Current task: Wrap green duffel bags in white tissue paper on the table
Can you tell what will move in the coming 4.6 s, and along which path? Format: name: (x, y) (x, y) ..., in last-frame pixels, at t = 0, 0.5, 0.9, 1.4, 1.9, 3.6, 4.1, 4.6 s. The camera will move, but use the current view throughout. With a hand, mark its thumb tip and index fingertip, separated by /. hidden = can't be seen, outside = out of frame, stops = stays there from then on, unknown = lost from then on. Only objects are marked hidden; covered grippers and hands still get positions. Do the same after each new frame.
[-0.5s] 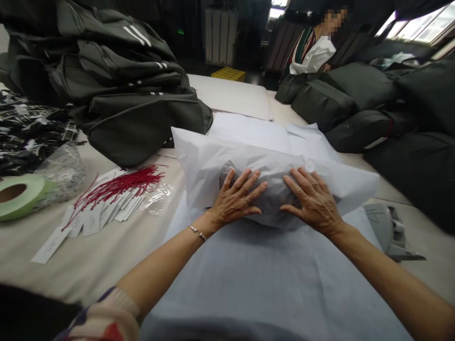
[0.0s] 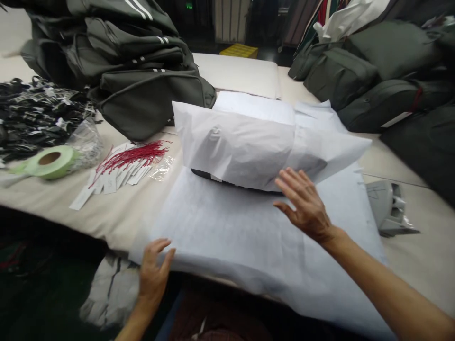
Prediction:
white tissue paper sheet: (252, 180) (260, 199) (262, 210) (251, 202) (243, 168) (265, 145) (264, 140) (261, 135)
left hand: (172, 248)/(169, 243) (160, 259)/(160, 265) (154, 258)/(156, 264) (167, 240)/(162, 246) unknown
right hand: (276, 205)/(277, 186) (289, 298)/(277, 283) (281, 296)/(276, 284) (273, 281)/(276, 270) (329, 245)/(316, 238) (308, 127)/(305, 140) (299, 127)/(303, 140) (300, 127)/(310, 138)

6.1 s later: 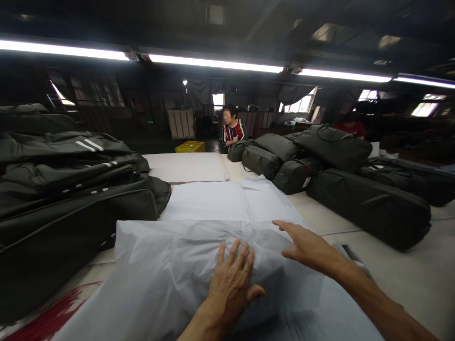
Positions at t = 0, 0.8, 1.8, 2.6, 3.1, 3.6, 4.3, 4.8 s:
white tissue paper sheet: (217, 270) (227, 283) (218, 275) (229, 272) (217, 280) (222, 282) (227, 273) (244, 250)
left hand: (263, 290)/(256, 250) (251, 282)/(255, 250) (251, 281)/(256, 255) (251, 280)/(254, 252) (255, 283)/(254, 258) (268, 298)/(260, 261) (269, 299)/(259, 260) unknown
right hand: (287, 246)/(274, 222) (279, 277)/(268, 265) (355, 205)/(351, 194) (398, 291)/(392, 293) unknown

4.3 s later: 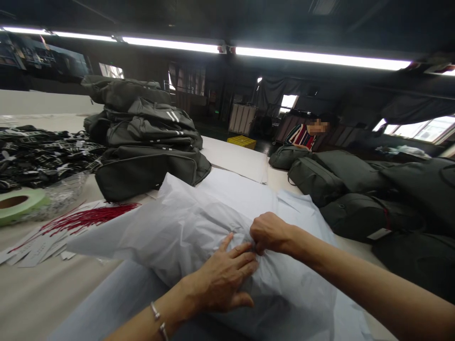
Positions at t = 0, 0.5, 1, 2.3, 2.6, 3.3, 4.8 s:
white tissue paper sheet: (227, 256) (252, 249) (237, 261) (174, 220) (189, 225) (172, 219) (185, 233)
right hand: (263, 254)/(260, 241) (270, 244)/(268, 215) (266, 236)/(274, 217) (119, 232)/(127, 236) unknown

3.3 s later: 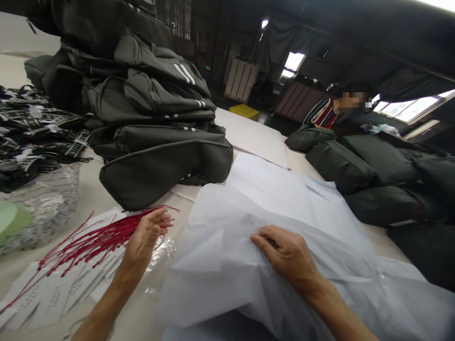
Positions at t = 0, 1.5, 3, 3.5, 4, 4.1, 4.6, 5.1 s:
white tissue paper sheet: (288, 270) (310, 288) hidden hidden (319, 303) (322, 308) (293, 282) (290, 280)
left hand: (168, 229)/(170, 214) (278, 238)/(275, 241) unknown
right hand: (257, 238)/(256, 241) (336, 257)/(332, 256) outside unknown

